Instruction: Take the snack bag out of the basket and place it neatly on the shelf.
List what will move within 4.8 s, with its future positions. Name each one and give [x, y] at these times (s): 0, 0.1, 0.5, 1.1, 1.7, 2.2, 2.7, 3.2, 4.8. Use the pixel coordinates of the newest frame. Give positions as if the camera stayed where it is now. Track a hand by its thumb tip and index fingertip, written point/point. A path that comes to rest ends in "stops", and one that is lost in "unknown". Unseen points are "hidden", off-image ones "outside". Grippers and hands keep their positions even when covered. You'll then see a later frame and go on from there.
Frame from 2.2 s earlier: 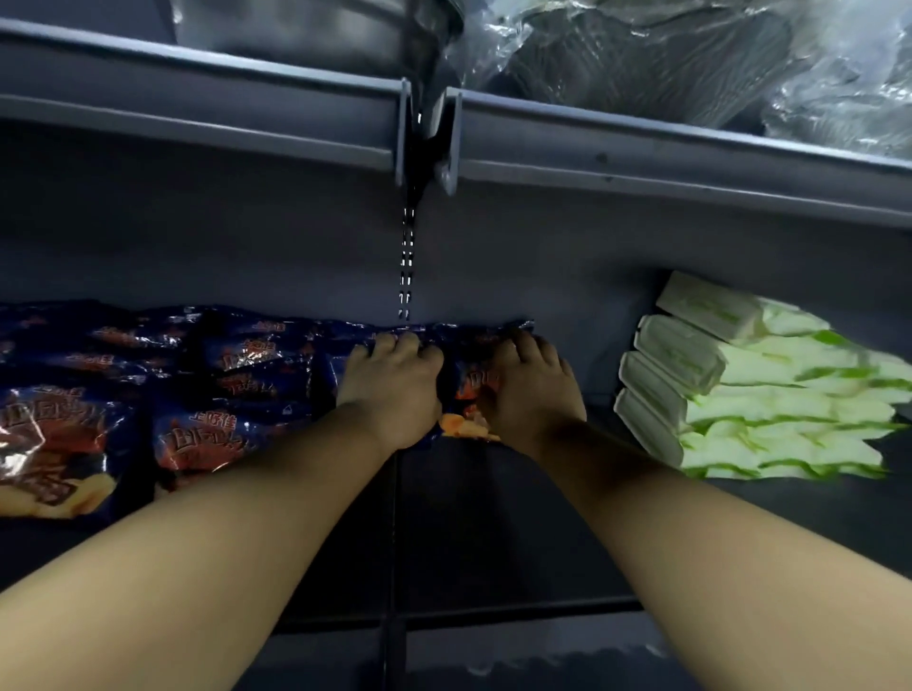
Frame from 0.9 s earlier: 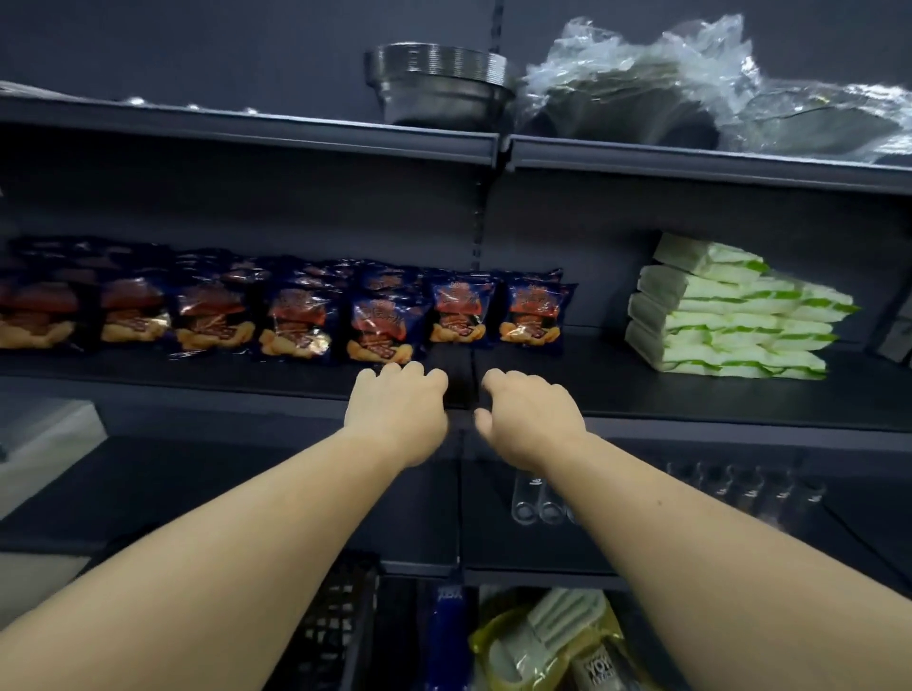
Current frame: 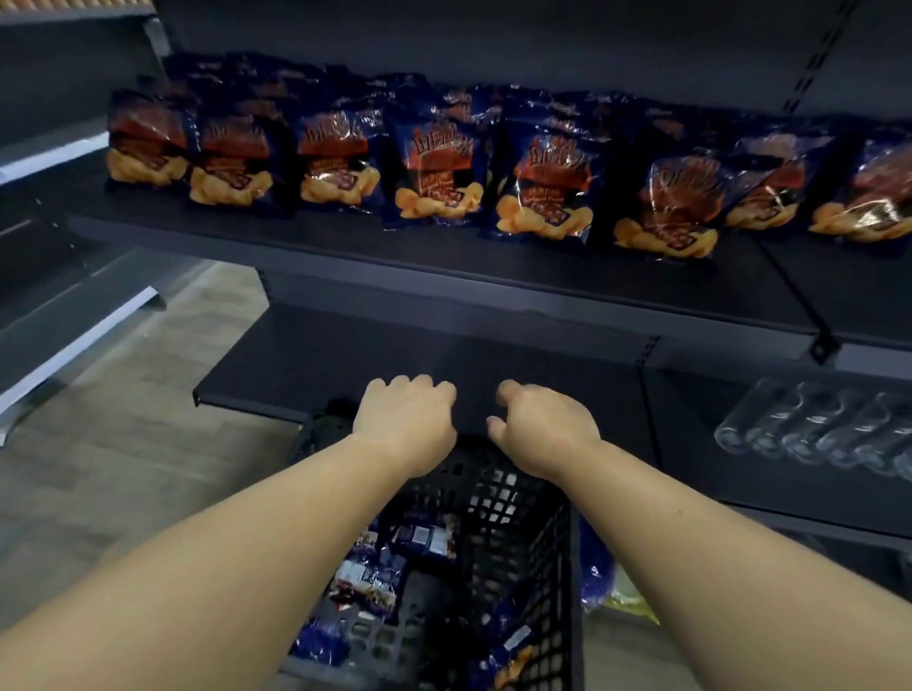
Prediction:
blue snack bag: [365, 541] [365, 541] [365, 541] [354, 506] [359, 514] [366, 523] [396, 506] [390, 544] [387, 538]
blue snack bag: [426, 537] [426, 537] [426, 537] [419, 525] [418, 537] [434, 571] [446, 554] [455, 564] hidden
left hand: [449, 409]/[443, 395] [447, 418]/[441, 406] [415, 488]/[414, 470] [383, 546]/[392, 509] [390, 548]/[376, 506] [365, 572]/[378, 515] [399, 517]/[393, 501] [379, 531]/[360, 523] [370, 553]/[383, 515]
right hand: [490, 408]/[500, 395] [480, 416]/[490, 405] [454, 485]/[462, 480] [422, 553]/[435, 521] [430, 555]/[434, 518] [437, 563]/[449, 559] [461, 543]/[478, 529] [448, 565]/[469, 557] unknown

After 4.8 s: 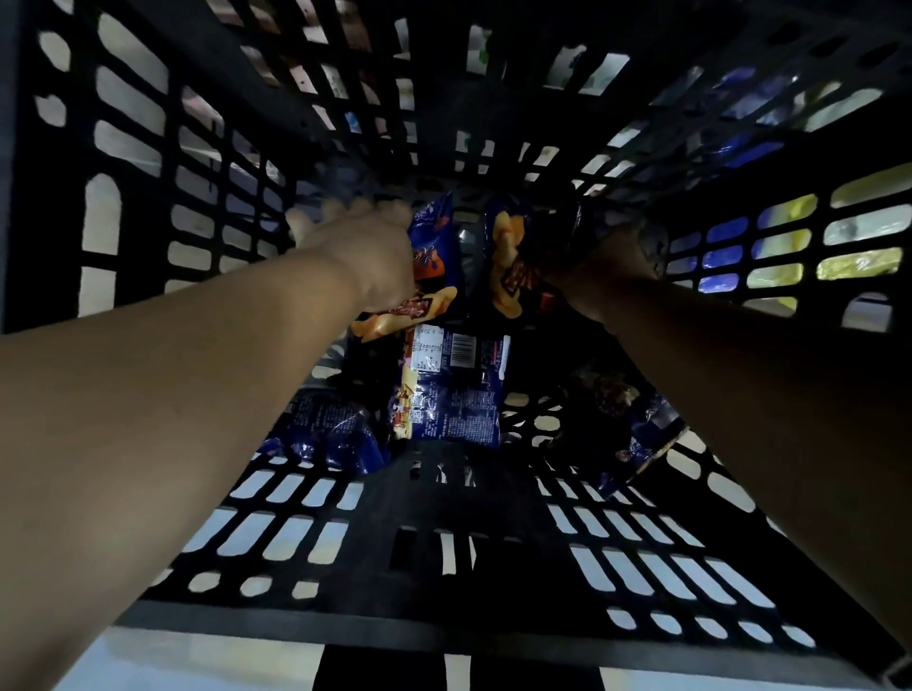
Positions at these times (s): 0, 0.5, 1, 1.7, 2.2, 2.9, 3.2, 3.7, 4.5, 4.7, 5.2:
blue snack bag: [418, 274] [411, 263] [432, 279] [442, 240] [478, 206] hidden hidden hidden hidden hidden hidden
blue snack bag: hidden [538, 243] [520, 297] [603, 251] [879, 232] hidden hidden hidden hidden hidden hidden
left hand: [387, 290]/[397, 214] [386, 277]/[383, 206] [416, 296]/[410, 229] [451, 244]/[433, 168] [527, 181]/outside unknown

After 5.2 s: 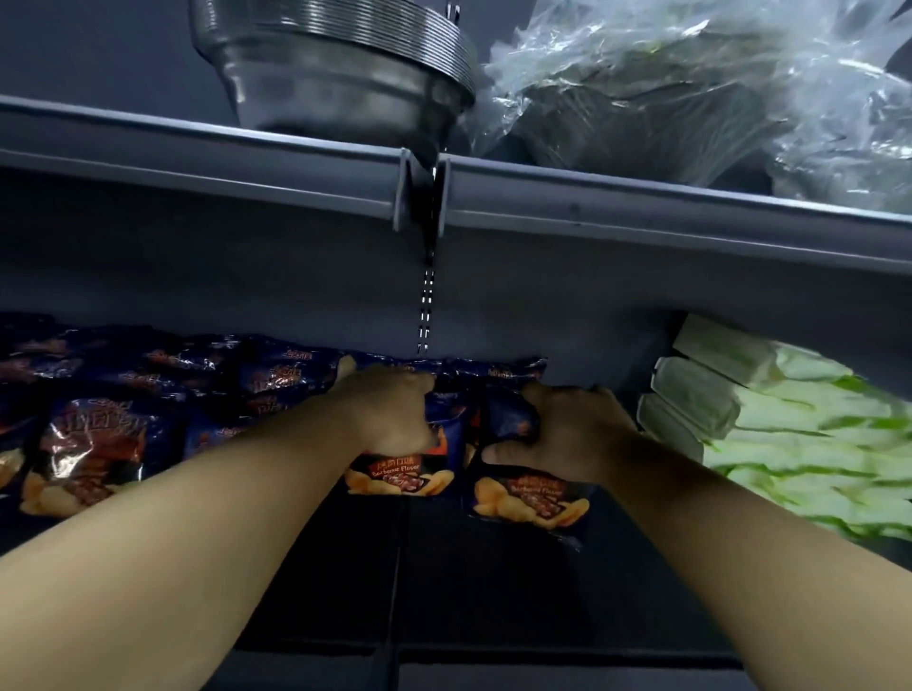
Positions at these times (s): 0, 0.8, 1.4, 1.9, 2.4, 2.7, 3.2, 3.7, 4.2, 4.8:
blue snack bag: [408, 453] [389, 455] [390, 454] [391, 459] [413, 458] [392, 448] stops
blue snack bag: [527, 470] [497, 458] [495, 455] [493, 453] [487, 457] [497, 449] stops
left hand: [445, 436]/[433, 385] [398, 431]/[409, 392] [406, 425]/[423, 371] [449, 425]/[436, 373] [434, 433]/[419, 384] [394, 490]/[383, 430] [360, 640]/[354, 547] outside outside outside
right hand: [480, 453]/[508, 398] [461, 449]/[488, 387] [465, 442]/[490, 361] [458, 438]/[479, 360] [449, 456]/[478, 371] [407, 513]/[458, 412] [390, 674]/[455, 515] outside outside outside

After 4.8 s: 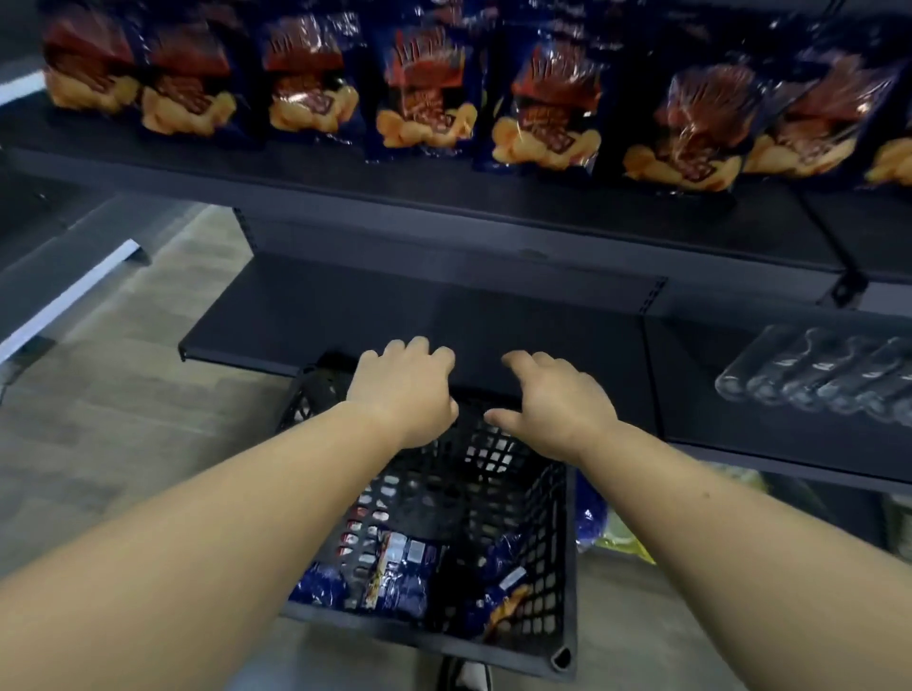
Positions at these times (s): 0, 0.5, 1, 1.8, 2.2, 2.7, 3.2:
blue snack bag: [400, 574] [400, 574] [400, 574] [411, 561] [410, 540] [410, 510] [413, 522]
left hand: [457, 387]/[447, 356] [434, 474]/[429, 450] [406, 560]/[417, 536] [400, 591]/[423, 540] [423, 536]/[420, 516] [402, 491]/[396, 479] [420, 512]/[400, 513]
right hand: [483, 405]/[504, 348] [463, 486]/[478, 446] [448, 545]/[466, 504] [457, 495]/[461, 485] [477, 496]/[476, 480] [474, 489]/[476, 478] [469, 492]/[475, 483]

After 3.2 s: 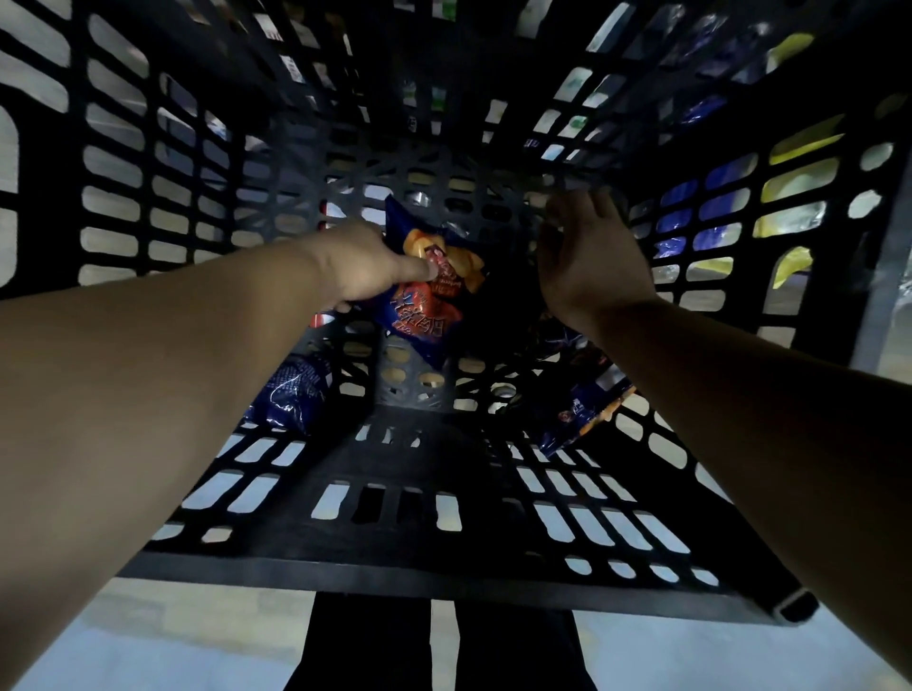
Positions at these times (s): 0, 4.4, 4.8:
blue snack bag: [430, 285] [395, 285] [406, 286]
blue snack bag: [556, 349] hidden [507, 301]
left hand: [442, 265]/[402, 263] [409, 297]/[384, 241] [407, 294]/[386, 226]

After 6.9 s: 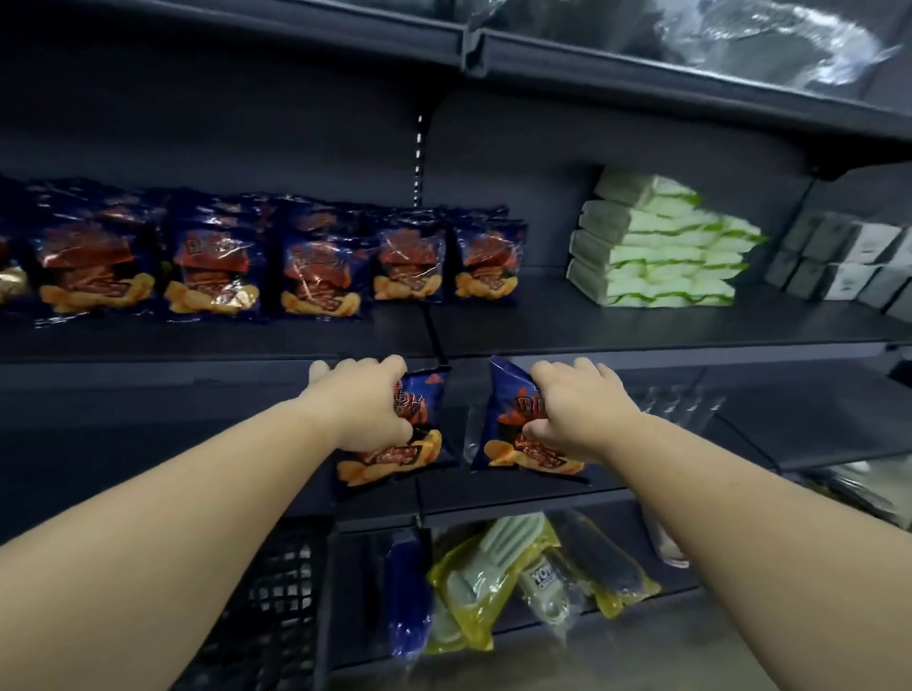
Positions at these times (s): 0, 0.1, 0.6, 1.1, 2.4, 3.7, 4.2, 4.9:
blue snack bag: [400, 429] [426, 405] [439, 305] [430, 272] [418, 284] [411, 282] stops
blue snack bag: [523, 425] [548, 409] [544, 318] [509, 279] [492, 285] stops
left hand: [408, 418]/[402, 372] [436, 392]/[430, 346] [447, 290]/[434, 238] [441, 270]/[439, 223] [441, 281]/[443, 224] [505, 313]/[490, 272] [408, 351]/[391, 306] [63, 474]/[45, 461]
right hand: [521, 419]/[532, 382] [548, 401]/[567, 373] [541, 307]/[556, 281] [498, 268]/[500, 226] [473, 275]/[482, 222] [518, 324]/[524, 286] [431, 338]/[433, 281] [108, 450]/[137, 414]

